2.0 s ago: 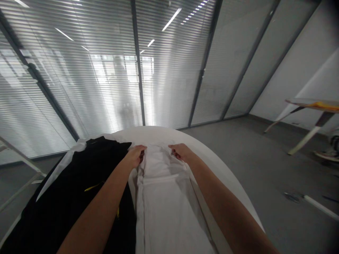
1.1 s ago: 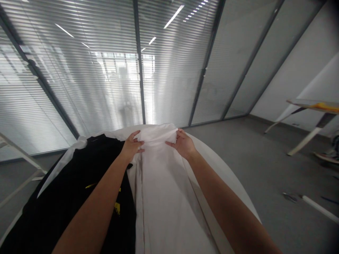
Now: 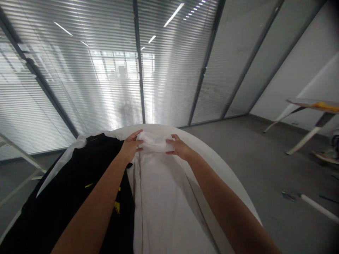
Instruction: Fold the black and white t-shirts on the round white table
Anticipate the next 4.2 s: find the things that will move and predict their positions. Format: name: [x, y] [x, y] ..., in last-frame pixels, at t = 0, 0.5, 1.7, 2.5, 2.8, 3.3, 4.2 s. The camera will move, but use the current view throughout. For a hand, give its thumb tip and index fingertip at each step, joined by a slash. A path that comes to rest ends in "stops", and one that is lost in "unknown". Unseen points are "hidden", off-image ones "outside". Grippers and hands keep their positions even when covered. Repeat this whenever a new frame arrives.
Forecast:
left hand: [144, 142]/[142, 130] [142, 143]/[139, 136] [152, 147]/[152, 143] [147, 151]/[145, 150] [146, 149]/[146, 147] [145, 150]/[146, 146] [141, 141]/[138, 141]
right hand: [166, 139]/[169, 137] [173, 135]/[176, 134] unknown

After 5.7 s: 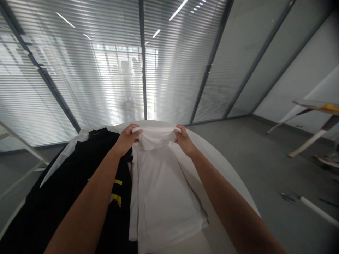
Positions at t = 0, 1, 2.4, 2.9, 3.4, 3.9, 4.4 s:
white t-shirt: [162, 183] [161, 184] [163, 192] [162, 191] [161, 179] [159, 167] [157, 154]
left hand: [143, 130]/[140, 130] [138, 138]/[136, 136] [148, 149]/[146, 148] [141, 150]/[141, 151] [142, 139]/[142, 141] [144, 133]/[142, 133] [143, 132]/[141, 132]
right hand: [175, 129]/[176, 130] [174, 136]/[174, 136] [165, 149]/[166, 145] [170, 147]/[170, 145] [172, 139]/[172, 136] [172, 134]/[173, 132] [175, 134]/[174, 131]

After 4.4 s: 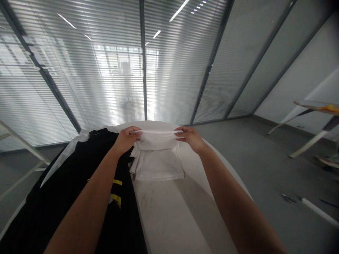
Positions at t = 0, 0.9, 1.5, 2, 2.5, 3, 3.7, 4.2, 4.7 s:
white t-shirt: [157, 154] [159, 163] [159, 165] [160, 164] [181, 153] [196, 144] [203, 144] stops
black t-shirt with LIFE print: [86, 183] [86, 183] [86, 183] [86, 183] [86, 183] [86, 183] [86, 183] [104, 184] [100, 186]
left hand: [143, 132]/[142, 132] [157, 150]/[155, 145] [155, 150]/[152, 151] [151, 145]/[150, 147] [144, 149]/[144, 145] [144, 149]/[144, 145] [144, 149]/[144, 145] [126, 152]/[124, 143] [130, 156]/[130, 154]
right hand: [176, 134]/[175, 131] [161, 150]/[161, 144] [166, 154]/[167, 152] [170, 148]/[171, 146] unknown

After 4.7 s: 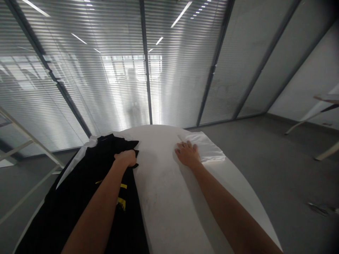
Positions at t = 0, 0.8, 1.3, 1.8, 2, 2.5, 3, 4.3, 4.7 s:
black t-shirt with LIFE print: [103, 189] [107, 190] [83, 212] [84, 214] [83, 215] [93, 212] [107, 216] [163, 219] [162, 223]
left hand: [134, 161]/[134, 159] [128, 124]/[129, 124] [146, 151]/[141, 146] [138, 163]/[139, 153] [144, 163]/[146, 152] [153, 167]/[159, 158] [124, 157]/[130, 155] [149, 145]/[148, 148] unknown
right hand: [177, 149]/[178, 145] [170, 150]/[168, 143] [142, 156]/[140, 155] [147, 154]/[145, 153] [152, 150]/[150, 149] [149, 155]/[149, 150] [177, 132]/[180, 128] [222, 130]/[221, 127] [233, 126]/[231, 124]

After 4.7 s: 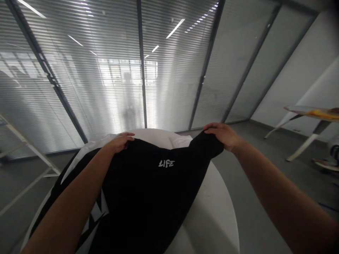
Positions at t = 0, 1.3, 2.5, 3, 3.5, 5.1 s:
black t-shirt with LIFE print: [151, 194] [143, 227] [141, 217] [152, 202] [162, 191] [142, 197]
right hand: [205, 133]/[204, 131] [184, 181]/[184, 167] [253, 122]/[248, 119] unknown

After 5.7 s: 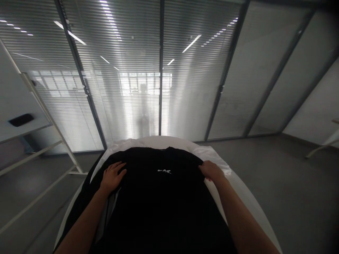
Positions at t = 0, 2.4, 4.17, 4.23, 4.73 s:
black t-shirt with LIFE print: [162, 203] [157, 203] [155, 205] stops
right hand: [199, 167]/[202, 169] [170, 175]/[168, 168] stops

